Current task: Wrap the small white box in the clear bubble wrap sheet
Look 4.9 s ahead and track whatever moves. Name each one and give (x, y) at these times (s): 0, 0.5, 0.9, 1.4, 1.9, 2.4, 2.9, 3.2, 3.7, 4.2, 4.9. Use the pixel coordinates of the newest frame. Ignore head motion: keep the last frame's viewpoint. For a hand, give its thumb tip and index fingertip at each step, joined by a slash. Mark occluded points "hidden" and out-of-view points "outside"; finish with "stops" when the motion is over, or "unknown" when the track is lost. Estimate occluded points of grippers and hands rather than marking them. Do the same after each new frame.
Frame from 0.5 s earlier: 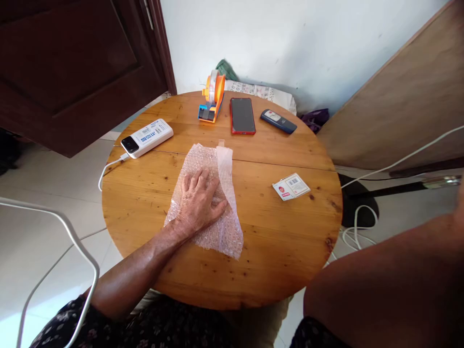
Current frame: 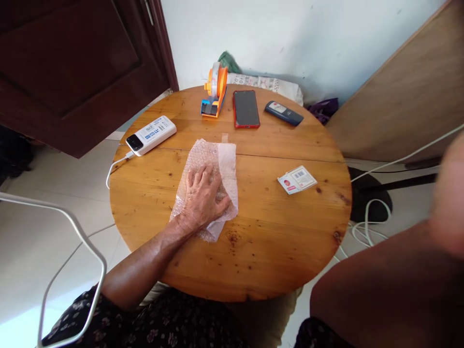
small white box: (297, 180) (297, 180) (297, 180) (297, 180) (297, 180) (298, 178) (227, 185) (227, 186) (221, 193) (222, 186) (219, 187)
clear bubble wrap sheet: (208, 190) (213, 190) (219, 185) (222, 186) (220, 194) (217, 198) stops
left hand: (224, 196)/(221, 176) (243, 193)/(238, 169) (230, 200)/(224, 175) (220, 194)/(217, 169) (244, 239)/(252, 209) (247, 241)/(251, 212) (248, 247)/(256, 222) (206, 205)/(209, 190) (210, 210)/(209, 184) stops

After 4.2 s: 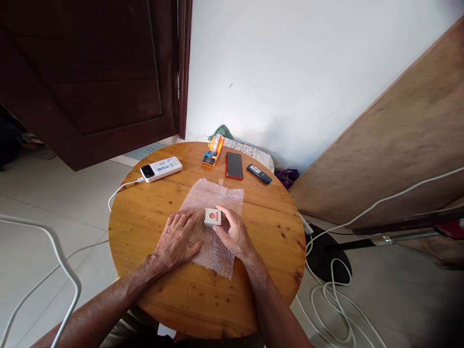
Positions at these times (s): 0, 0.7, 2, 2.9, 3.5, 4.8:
clear bubble wrap sheet: (211, 226) (211, 226) (212, 228) (217, 211) (216, 216) (214, 212)
left hand: (197, 240)/(200, 215) (197, 241)/(199, 214) (184, 241)/(189, 246) (208, 212)/(210, 204) (209, 220)/(209, 214) (200, 217)/(200, 209)
right hand: (217, 227)/(216, 207) (212, 227)/(213, 210) (221, 227)/(220, 210) (225, 219)/(225, 219) (225, 224)/(229, 226) (208, 230)/(205, 224)

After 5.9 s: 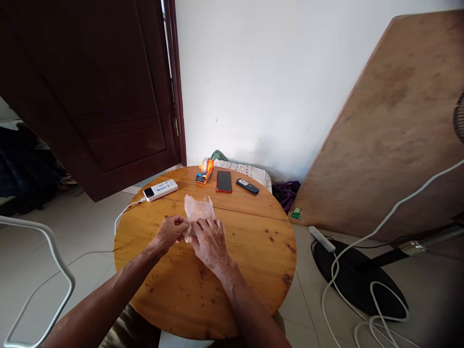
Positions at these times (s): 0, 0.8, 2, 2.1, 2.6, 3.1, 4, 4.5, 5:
small white box: hidden hidden (208, 235) (206, 234) (200, 227) hidden hidden hidden hidden
clear bubble wrap sheet: (199, 217) (207, 224) (207, 225) (207, 225) (208, 222) (202, 220) (199, 218) (203, 222) (203, 220)
left hand: (190, 225)/(186, 227) (193, 232)/(196, 234) (199, 235)/(204, 231) (199, 235)/(205, 235) (201, 235)/(207, 237) (201, 236)/(208, 226) (201, 231)/(200, 231) (201, 234)/(203, 225) (201, 234)/(208, 230)
right hand: (192, 235)/(191, 228) (216, 225)/(214, 219) (210, 228)/(213, 216) (211, 231)/(213, 217) (209, 224)/(213, 217) (207, 220)/(212, 216) (205, 237)/(204, 215) (213, 229)/(212, 213) (213, 222)/(212, 212)

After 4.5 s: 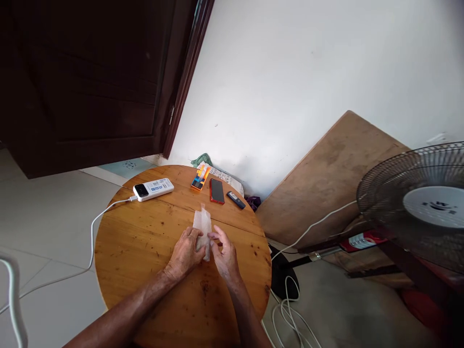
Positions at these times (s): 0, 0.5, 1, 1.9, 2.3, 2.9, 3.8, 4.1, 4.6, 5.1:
small white box: hidden hidden hidden (202, 256) (204, 249) (204, 247) stops
clear bubble wrap sheet: (203, 233) (204, 231) (205, 230) (201, 256) (204, 246) stops
left hand: (200, 246)/(202, 237) (201, 246)/(208, 243) (200, 246)/(207, 243) (188, 257)/(203, 241) (201, 247)/(203, 241) (203, 241)/(197, 222) (200, 251)/(201, 236) (200, 252)/(202, 241) (204, 252)/(202, 241) (204, 250)/(199, 219)
right hand: (213, 242)/(213, 226) (214, 236)/(212, 224) (204, 224)/(206, 222) (209, 262)/(200, 246) (210, 248)/(204, 243) (209, 241)/(203, 237) (207, 247)/(206, 235) (205, 249)/(203, 237) (212, 239)/(213, 226) (204, 243)/(209, 225)

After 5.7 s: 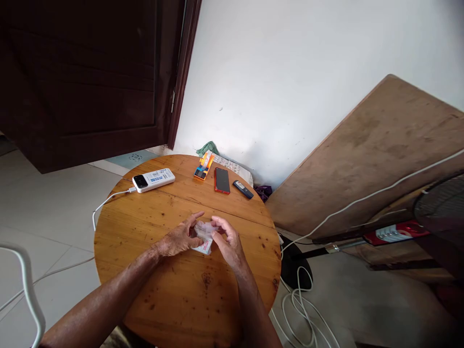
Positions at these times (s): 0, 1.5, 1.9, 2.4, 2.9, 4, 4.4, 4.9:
left hand: (206, 242)/(204, 212) (202, 232)/(204, 215) (200, 231)/(203, 217) (201, 232)/(203, 217) (195, 224)/(195, 214) (193, 227)/(198, 211) (193, 225)/(196, 213) (196, 227)/(200, 215)
right hand: (213, 232)/(211, 217) (210, 235)/(202, 226) (208, 242)/(201, 234) (204, 244)/(212, 218) (205, 244)/(211, 218) (205, 241)/(210, 220) (211, 236)/(211, 226) (209, 234)/(205, 229)

